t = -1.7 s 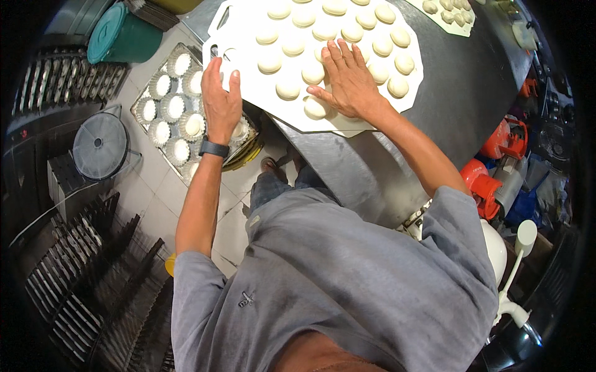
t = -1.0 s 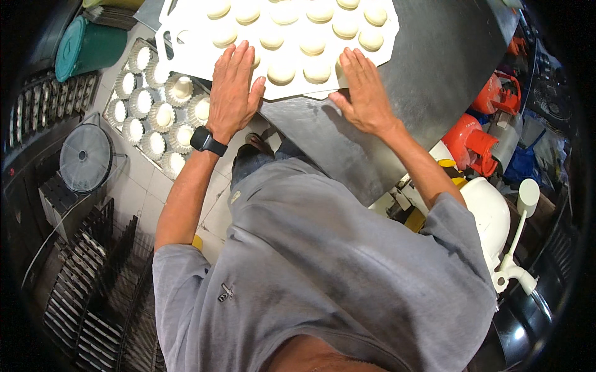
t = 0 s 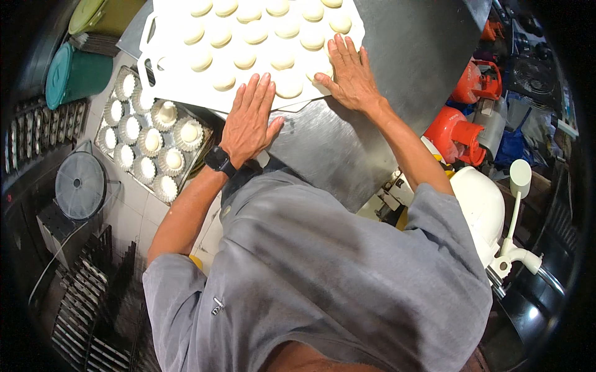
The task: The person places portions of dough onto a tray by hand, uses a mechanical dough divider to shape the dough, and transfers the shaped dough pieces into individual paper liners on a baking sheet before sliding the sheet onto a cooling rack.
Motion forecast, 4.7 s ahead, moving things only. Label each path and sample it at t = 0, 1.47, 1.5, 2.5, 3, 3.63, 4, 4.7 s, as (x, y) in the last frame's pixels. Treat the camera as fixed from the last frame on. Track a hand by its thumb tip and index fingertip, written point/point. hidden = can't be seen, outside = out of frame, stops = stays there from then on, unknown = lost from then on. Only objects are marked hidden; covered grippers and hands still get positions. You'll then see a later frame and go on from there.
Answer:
round dough ball: (223, 80) (221, 71) (221, 72) (214, 125) (168, 181) (167, 186) stops
round dough ball: hidden (321, 71) (321, 71) (293, 82) (140, 171) stops
round dough ball: hidden hidden hidden (204, 135) (158, 143) (129, 150) (121, 155) (121, 155)
round dough ball: hidden hidden hidden (311, 76) (143, 163) (133, 127) (127, 129) (127, 129)
round dough ball: hidden hidden hidden hidden hidden hidden (170, 66) (181, 33)
left hand: (279, 119)/(271, 83) (231, 76)/(216, 59) (231, 76)/(215, 59) (218, 128)/(211, 117) (173, 185)/(165, 179) (130, 149)/(126, 141) (124, 147)/(120, 141) (187, 30)/(181, 26)
right hand: (315, 77)/(334, 42) (319, 69)/(320, 51) (320, 68)/(321, 51) (295, 88)/(301, 77) (142, 169)/(141, 160) (136, 125)/(131, 119) (142, 118)/(131, 112) outside

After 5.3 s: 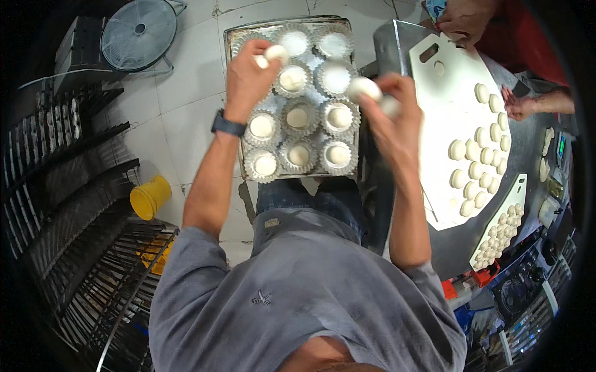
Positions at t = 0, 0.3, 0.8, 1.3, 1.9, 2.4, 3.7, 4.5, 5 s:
metal baking sheet with fluted molds: (294, 98) (294, 98) (294, 98) (294, 98) (299, 98) (258, 100) (69, 168) (99, 150) (95, 156)
round dough ball: (277, 55) (264, 47) (255, 50) (255, 50) (255, 50) hidden hidden hidden hidden
round dough ball: (363, 90) (293, 41) (296, 41) (296, 41) (296, 41) hidden hidden hidden hidden
round dough ball: (389, 106) (366, 75) (338, 44) (337, 43) (337, 41) hidden hidden hidden hidden
round dough ball: (261, 61) (282, 69) (315, 84) (342, 78) (344, 74) hidden hidden hidden hidden
left hand: (278, 60)/(267, 46) (262, 52)/(258, 44) (310, 80)/(311, 66) (334, 75)/(340, 65) (231, 134)/(245, 132) (211, 161)/(207, 163) (102, 212)/(102, 208) (169, 210)/(166, 204) (181, 183)/(182, 180)
right hand: (361, 97)/(381, 84) (295, 45)/(303, 35) (339, 40)/(346, 31) (358, 145)/(369, 134) (369, 134)/(360, 136) (378, 146)/(370, 134) (67, 104)/(76, 99) (104, 141)/(105, 143) (97, 142)/(100, 141)

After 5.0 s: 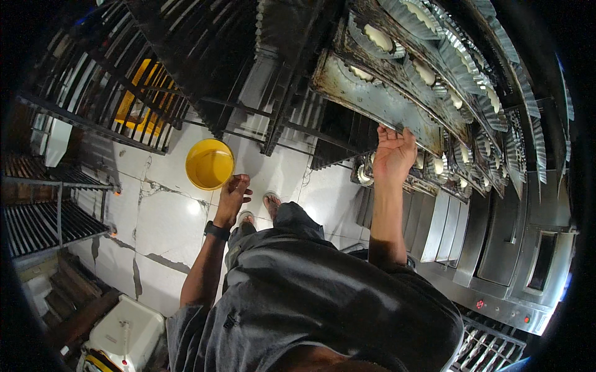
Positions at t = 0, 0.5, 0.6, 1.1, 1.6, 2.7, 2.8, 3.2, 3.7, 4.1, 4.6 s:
metal baking sheet with fluted molds: (377, 98) (380, 112) (376, 109) hidden hidden hidden hidden hidden hidden hidden hidden
left hand: (245, 180)/(246, 179) (255, 187)/(257, 186) (250, 185)/(251, 183) (208, 251)/(209, 249) (172, 347)/(174, 344) unknown
right hand: (408, 127)/(404, 131) (408, 137)/(404, 131) (405, 135)/(402, 130) (351, 175)/(336, 161) (153, 289)/(148, 284) unknown

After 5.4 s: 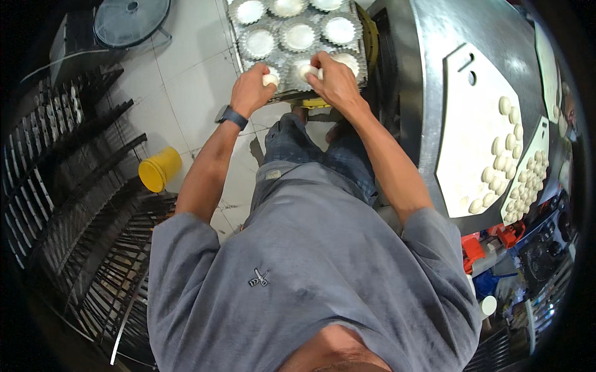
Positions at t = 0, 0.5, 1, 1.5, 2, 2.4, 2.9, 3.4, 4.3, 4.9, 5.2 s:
round dough ball: hidden (256, 62) (266, 43) (257, 46) stops
round dough ball: (320, 73) (317, 62) (295, 36) stops
round dough ball: hidden hidden hidden hidden (499, 147) (495, 139) (453, 108) (377, 71) (287, 8) stops
round dough ball: hidden hidden hidden hidden (498, 175) (494, 181) (473, 153) (433, 112) (323, 58) stops
round dough ball: hidden hidden hidden hidden hidden (500, 160) (454, 120) (358, 70) outside outside outside
round dough ball: hidden hidden hidden hidden hidden hidden hidden (446, 131) (335, 29) (329, 33) (329, 33)
left hand: (270, 84)/(264, 73) (259, 68)/(255, 53) (264, 47)/(265, 34) (275, 71)/(264, 41) (343, 54)/(343, 38) (495, 143)/(499, 126) (496, 158)/(495, 147) (374, 76)/(372, 59) outside outside (488, 137)/(496, 132)
right hand: (309, 76)/(317, 66) (311, 64)/(318, 55) (297, 40)/(298, 24) (280, 62)/(290, 35) (489, 159)/(495, 156) (491, 173)/(493, 168) (505, 157)/(504, 157) (429, 113)/(440, 105) (339, 31)/(339, 21) (471, 162)/(475, 157) (486, 205)/(487, 204)

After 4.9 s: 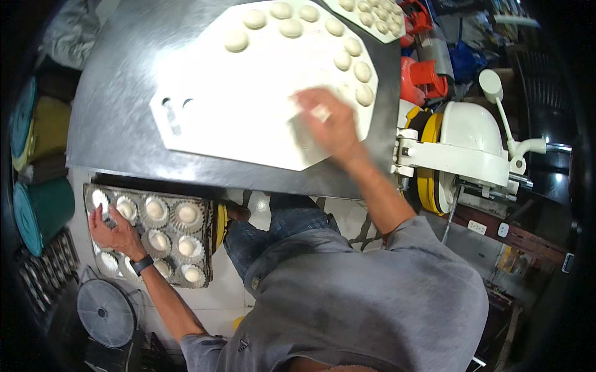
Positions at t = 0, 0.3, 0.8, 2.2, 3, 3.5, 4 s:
round dough ball: (343, 60) (343, 60) (343, 67) (137, 246) (130, 262) stops
round dough ball: (362, 72) (362, 72) (380, 63) (102, 231) stops
round dough ball: (364, 95) (364, 95) (364, 95) (101, 223) (97, 206) stops
round dough ball: (353, 46) (353, 46) (353, 46) hidden (107, 249) stops
left hand: (108, 206)/(99, 205) (280, 71)/(276, 55) (354, 68)/(346, 62) (137, 254)/(130, 245) (109, 254)/(101, 251) (146, 269)/(125, 263) (158, 273)/(150, 274)
right hand: (302, 111)/(299, 102) (377, 69)/(376, 65) (380, 55)/(372, 52) (104, 227)/(99, 218) (105, 207)/(93, 202) (154, 272)/(135, 262) (154, 208)/(136, 188)

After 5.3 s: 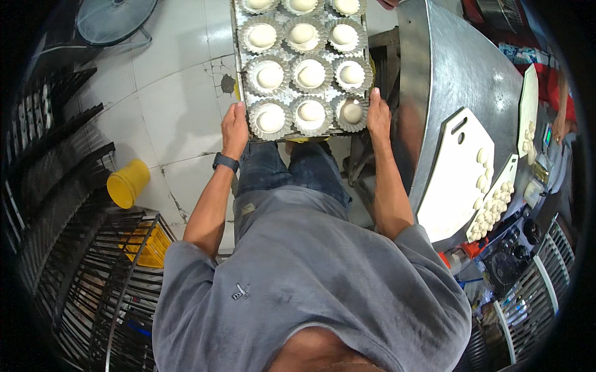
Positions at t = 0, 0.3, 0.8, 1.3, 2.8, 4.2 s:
metal baking sheet with fluted molds: (305, 60) (305, 51) (290, 50) (252, 55) (289, 52) hidden
left hand: (239, 104)/(244, 110) (243, 106)/(248, 108) (233, 121)/(237, 127) (261, 162)/(267, 159) (299, 167)/(290, 157) (363, 132)/(361, 126)
right hand: (375, 88)/(368, 98) (380, 86)/(387, 80) (388, 77)/(364, 71) (352, 14)/(326, 29) (310, 41)/(306, 45) (283, 144)/(283, 141)

